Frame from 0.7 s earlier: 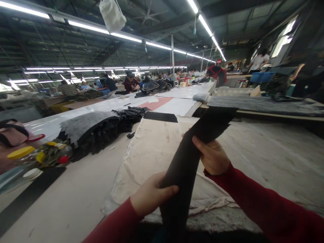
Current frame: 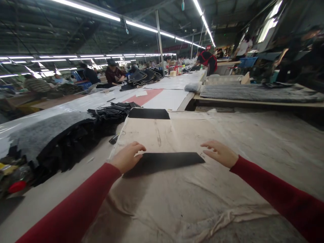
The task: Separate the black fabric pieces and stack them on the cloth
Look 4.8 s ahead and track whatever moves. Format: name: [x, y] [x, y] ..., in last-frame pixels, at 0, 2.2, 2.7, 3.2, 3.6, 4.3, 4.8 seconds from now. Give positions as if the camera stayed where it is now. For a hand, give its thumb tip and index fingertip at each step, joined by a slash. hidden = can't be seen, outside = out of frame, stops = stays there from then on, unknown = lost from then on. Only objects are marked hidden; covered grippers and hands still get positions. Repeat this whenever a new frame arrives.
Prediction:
black fabric piece: hidden hidden hidden [170, 204] [165, 183] stops

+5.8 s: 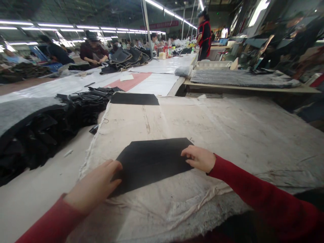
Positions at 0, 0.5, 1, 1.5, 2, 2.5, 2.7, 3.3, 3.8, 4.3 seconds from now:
left hand: [120, 179]/[122, 173] [118, 181]/[119, 181] [118, 171]/[118, 165] [118, 171]/[117, 162] [117, 172]/[112, 168] [118, 173]/[112, 175] [119, 171]/[114, 171] [122, 170]/[115, 170] [122, 170]/[117, 168] [121, 171]/[117, 166]
right hand: [189, 161]/[183, 157] [184, 161]/[184, 157] [182, 159]/[182, 156] [182, 157]/[181, 156] [183, 158]/[184, 153] [185, 158]/[185, 153] stops

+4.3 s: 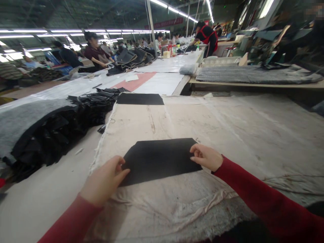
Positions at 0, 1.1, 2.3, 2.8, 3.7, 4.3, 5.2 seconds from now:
black fabric piece: [160, 163] [159, 163] [156, 145] [140, 101] stops
left hand: [127, 169]/[123, 165] [127, 169]/[127, 164] [117, 151]/[115, 154] [119, 105]/[116, 103] [121, 103]/[116, 100] [121, 102]/[117, 100] [123, 118]/[125, 117]
right hand: [193, 159]/[192, 154] [192, 158]/[191, 153] [193, 141]/[193, 141] [162, 104]/[163, 102] [160, 104]/[161, 102] [160, 104]/[162, 102] [171, 113]/[168, 112]

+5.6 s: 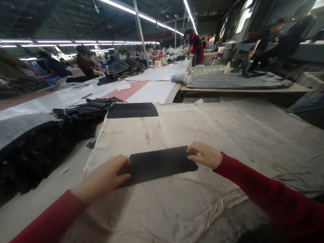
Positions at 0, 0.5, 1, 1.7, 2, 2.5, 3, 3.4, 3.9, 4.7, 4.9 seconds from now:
black fabric piece: [159, 161] [154, 185] [159, 166] stops
right hand: [189, 157]/[188, 154] [190, 167]/[186, 168] [190, 162]/[196, 170] [191, 162]/[196, 168] [191, 162]/[196, 167] [191, 163]/[195, 168] [190, 164]/[196, 169] [190, 162]/[196, 168] [189, 165]/[189, 161] stops

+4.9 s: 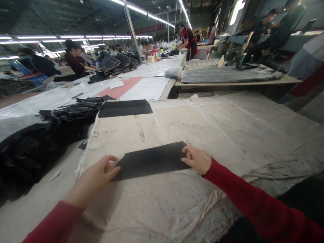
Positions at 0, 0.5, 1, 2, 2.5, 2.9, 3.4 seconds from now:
black fabric piece: [152, 162] [152, 162] [151, 169] [153, 162] stops
left hand: [120, 167]/[118, 161] [119, 167]/[118, 164] [114, 171]/[113, 172] [123, 166]/[119, 159] [123, 167]/[119, 160] [122, 166]/[120, 160] [122, 166]/[121, 158]
right hand: [184, 159]/[184, 154] [183, 160]/[184, 157] [187, 162]/[188, 162] [187, 159]/[185, 153] stops

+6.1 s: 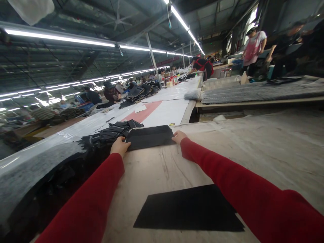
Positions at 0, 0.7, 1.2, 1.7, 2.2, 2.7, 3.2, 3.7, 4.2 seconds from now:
bunch of black fabric pieces: [187, 210] [187, 210] [187, 210] [187, 210] [191, 212] [194, 210] [198, 221] [190, 212] [189, 209]
black fabric piece: [150, 139] [151, 140] [151, 140] [153, 142] [153, 147] stops
left hand: [131, 143]/[125, 139] [131, 144]/[125, 140] [131, 145]/[134, 139] [127, 154]/[136, 150] [160, 211]/[160, 203] [161, 223]/[163, 212] [152, 227]/[155, 223] [151, 217]/[149, 199] [150, 211]/[148, 195]
right hand: [173, 138]/[175, 136] [172, 139]/[174, 137] [172, 138]/[168, 133] [179, 144]/[173, 145] [228, 204]/[227, 200] [237, 224]/[233, 219] outside [237, 218]/[254, 235] [234, 216]/[248, 230]

